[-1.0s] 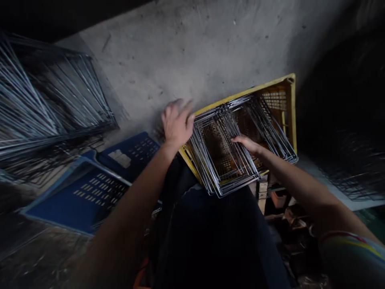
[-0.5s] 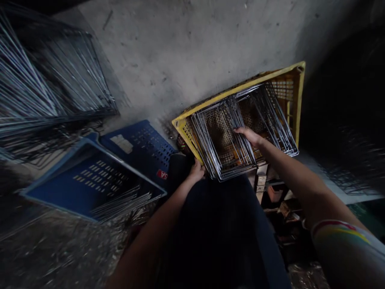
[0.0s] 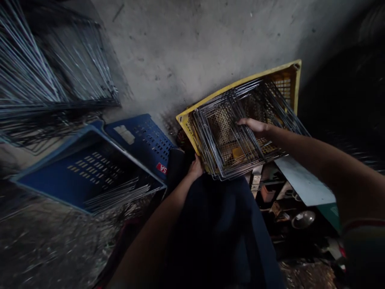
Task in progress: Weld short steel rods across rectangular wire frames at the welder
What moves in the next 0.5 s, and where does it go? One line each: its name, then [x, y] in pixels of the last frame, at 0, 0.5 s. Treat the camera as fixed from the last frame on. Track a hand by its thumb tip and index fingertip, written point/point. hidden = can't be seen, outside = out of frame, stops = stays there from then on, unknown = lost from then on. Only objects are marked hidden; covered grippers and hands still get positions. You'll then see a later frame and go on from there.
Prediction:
stack of rectangular wire frames: [242, 127] [234, 125]
left hand: [205, 164]/[197, 152] [198, 160]/[198, 153]
right hand: [235, 124]/[238, 130] [230, 128]/[229, 127]

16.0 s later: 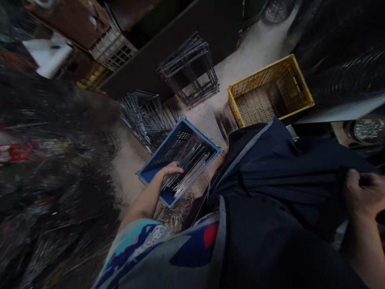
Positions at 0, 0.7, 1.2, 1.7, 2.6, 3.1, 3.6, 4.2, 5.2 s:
bundle of bent steel wires: [186, 159] [169, 144] [195, 65] hidden hidden outside [359, 104] [318, 156] [303, 166]
left hand: [185, 172]/[183, 169] [159, 166]/[159, 157] [177, 111]/[171, 77] unknown
right hand: [350, 173]/[354, 174] [350, 175]/[354, 178] [344, 177]/[342, 169] [354, 194]/[347, 185] outside/[384, 208] [375, 211]/[372, 205] outside/[370, 187] [312, 173]/[311, 164] [334, 171]/[337, 164]

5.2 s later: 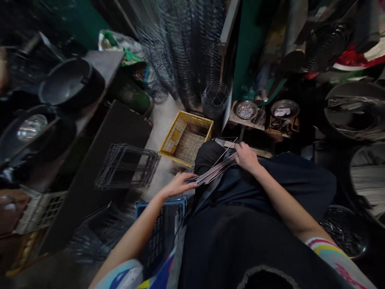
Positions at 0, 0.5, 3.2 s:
bundle of bent steel wires: [214, 171] [225, 166] [227, 167]
left hand: [198, 184]/[199, 178] [210, 176]/[209, 167] [185, 131]/[178, 118]
right hand: [234, 155]/[233, 149] [246, 144]/[247, 147] [258, 148]/[258, 151]

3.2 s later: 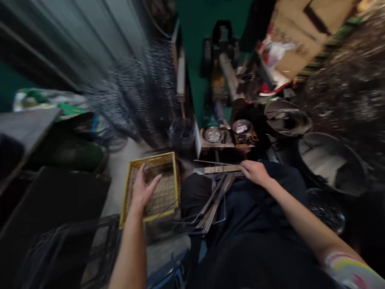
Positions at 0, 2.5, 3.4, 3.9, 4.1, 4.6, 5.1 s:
single rectangular wire frame: hidden [229, 186] [224, 181] [238, 174] [240, 175] [248, 168] [241, 153]
short steel rod: hidden hidden [299, 145] [292, 150] [290, 152] [266, 157] [275, 151]
left hand: [160, 178]/[147, 166] [205, 222]/[190, 206] [199, 230]/[181, 211] [214, 211]/[198, 194] [216, 213]/[201, 195] [215, 166]/[215, 158] [273, 203]/[261, 195]
right hand: [237, 167]/[239, 170] [313, 149]/[311, 155] [319, 168]/[310, 158] [309, 172]/[301, 161] [301, 172]/[295, 161] [270, 186]/[266, 174] [256, 178]/[256, 170]

